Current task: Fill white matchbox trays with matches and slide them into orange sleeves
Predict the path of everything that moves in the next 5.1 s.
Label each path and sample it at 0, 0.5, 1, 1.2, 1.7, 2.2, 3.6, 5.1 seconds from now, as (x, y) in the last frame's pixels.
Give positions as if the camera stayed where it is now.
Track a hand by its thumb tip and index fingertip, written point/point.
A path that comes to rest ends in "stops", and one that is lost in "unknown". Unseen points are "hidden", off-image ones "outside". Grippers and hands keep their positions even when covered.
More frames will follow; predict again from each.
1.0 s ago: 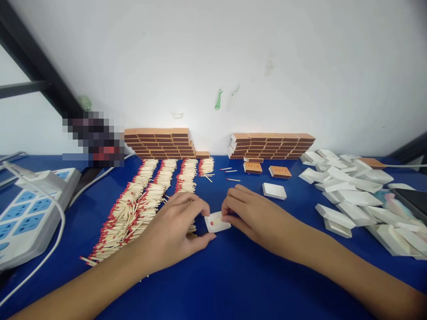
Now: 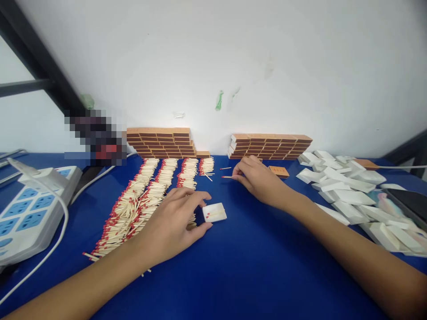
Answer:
white matchbox tray: (214, 212) (215, 211) (215, 212) (214, 210) (207, 199) (214, 214) (207, 201) (209, 203)
red-tipped match: (230, 177) (217, 178) hidden hidden hidden hidden hidden hidden
red-tipped match: (229, 171) (227, 172) (226, 173) (227, 171) (211, 185) hidden hidden hidden
left hand: (207, 220)/(212, 200) (207, 220)/(213, 196) (208, 220)/(213, 194) (207, 218)/(213, 193) (201, 208)/(202, 183) (208, 221)/(213, 191) (201, 208)/(201, 180) (202, 210)/(204, 182)
right hand: (234, 176)/(236, 180) (214, 180)/(218, 183) (230, 170)/(233, 174) (230, 168)/(232, 171) (217, 182)/(220, 186) (213, 177)/(213, 176) (214, 176)/(212, 175) (221, 179)/(225, 182)

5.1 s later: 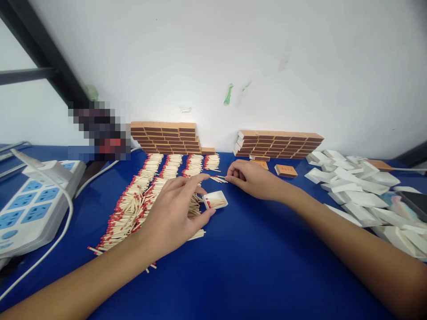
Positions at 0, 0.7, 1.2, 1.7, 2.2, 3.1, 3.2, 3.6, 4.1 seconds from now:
red-tipped match: (222, 177) (223, 178) (222, 181) (222, 176) (210, 197) hidden hidden hidden hidden
red-tipped match: hidden hidden hidden hidden hidden (221, 177) (219, 177) (214, 181) (213, 184)
right hand: (227, 177)/(230, 179) (229, 177)/(231, 180) (228, 180)/(231, 183) (229, 175)/(230, 178) (217, 189)/(221, 193) (225, 176)/(229, 180) (224, 176)/(228, 179) (217, 181)/(221, 183) (219, 181)/(223, 185)

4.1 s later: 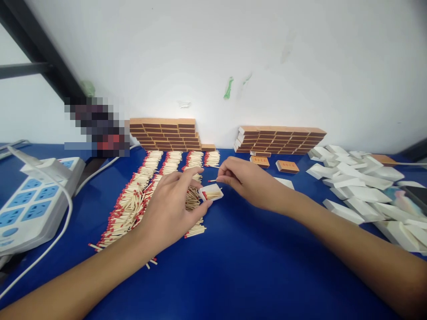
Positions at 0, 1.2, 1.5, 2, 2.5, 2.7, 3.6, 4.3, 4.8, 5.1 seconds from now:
white matchbox tray: (211, 193) (211, 195) (210, 193) (221, 210) (213, 194) (209, 189) (214, 195) (208, 191) (213, 194) (213, 194)
red-tipped match: (213, 180) (214, 180) (210, 192) hidden hidden hidden hidden hidden hidden hidden
left hand: (205, 198)/(205, 172) (205, 200)/(207, 173) (206, 200)/(205, 170) (214, 217)/(221, 181) (207, 202)/(206, 170) (204, 196)/(200, 166) (207, 202)/(206, 170) (205, 197)/(202, 167) (206, 201)/(205, 170) (207, 201)/(205, 170)
right hand: (219, 177)/(223, 181) (220, 177)/(223, 180) (216, 185)/(218, 189) (219, 177)/(222, 181) (221, 168)/(224, 172) (223, 167)/(225, 171) (220, 169)/(213, 168) (214, 186)/(216, 189) (219, 170)/(211, 167) (219, 170)/(210, 167)

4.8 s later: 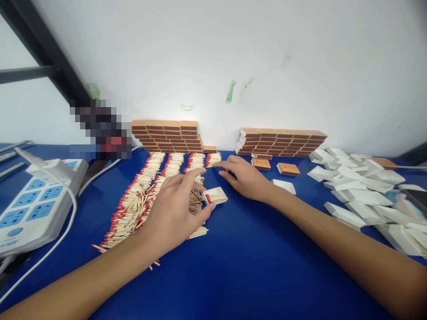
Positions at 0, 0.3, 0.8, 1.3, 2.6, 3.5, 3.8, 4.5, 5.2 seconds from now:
right hand: (222, 172)/(213, 169) (221, 172)/(212, 169) (220, 171)/(213, 166) (220, 170)/(215, 166) (222, 177)/(223, 182) (219, 179)/(218, 175) (219, 177)/(224, 180) (218, 165)/(213, 153) (205, 164)/(216, 155)

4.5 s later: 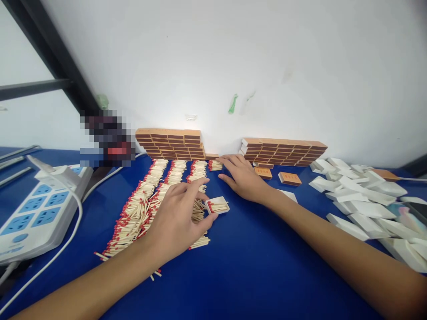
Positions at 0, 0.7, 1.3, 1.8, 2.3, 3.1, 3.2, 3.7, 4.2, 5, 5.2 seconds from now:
right hand: (220, 174)/(215, 162) (208, 172)/(218, 163) (212, 172)/(220, 164) (215, 160)/(218, 156) (218, 154)/(220, 155) (223, 159)/(216, 161) (223, 160)/(216, 161) (225, 159)/(219, 160) (224, 159)/(219, 161) (217, 158)/(218, 161) (217, 158)/(218, 160)

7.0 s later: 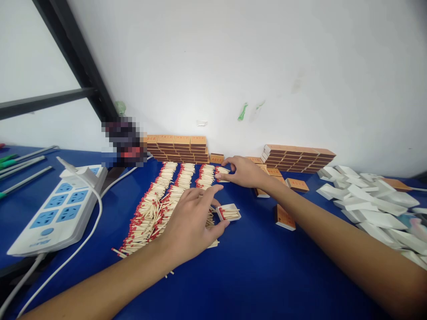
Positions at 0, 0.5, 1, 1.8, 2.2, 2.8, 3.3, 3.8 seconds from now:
red-tipped match: hidden hidden hidden (226, 186) (229, 188) (236, 193) (240, 191) (243, 196)
left hand: (224, 219)/(225, 189) (224, 220)/(226, 190) (225, 222)/(226, 192) (222, 217)/(224, 192) (228, 217)/(231, 192) (224, 218)/(228, 200) (222, 213)/(225, 190) (224, 219)/(227, 196)
right hand: (217, 176)/(222, 167) (221, 173)/(225, 168) (209, 150)/(207, 152) (231, 185)/(233, 187) (238, 190)/(238, 192) (242, 192)/(245, 196) (247, 190)/(251, 195) (251, 193)/(252, 197)

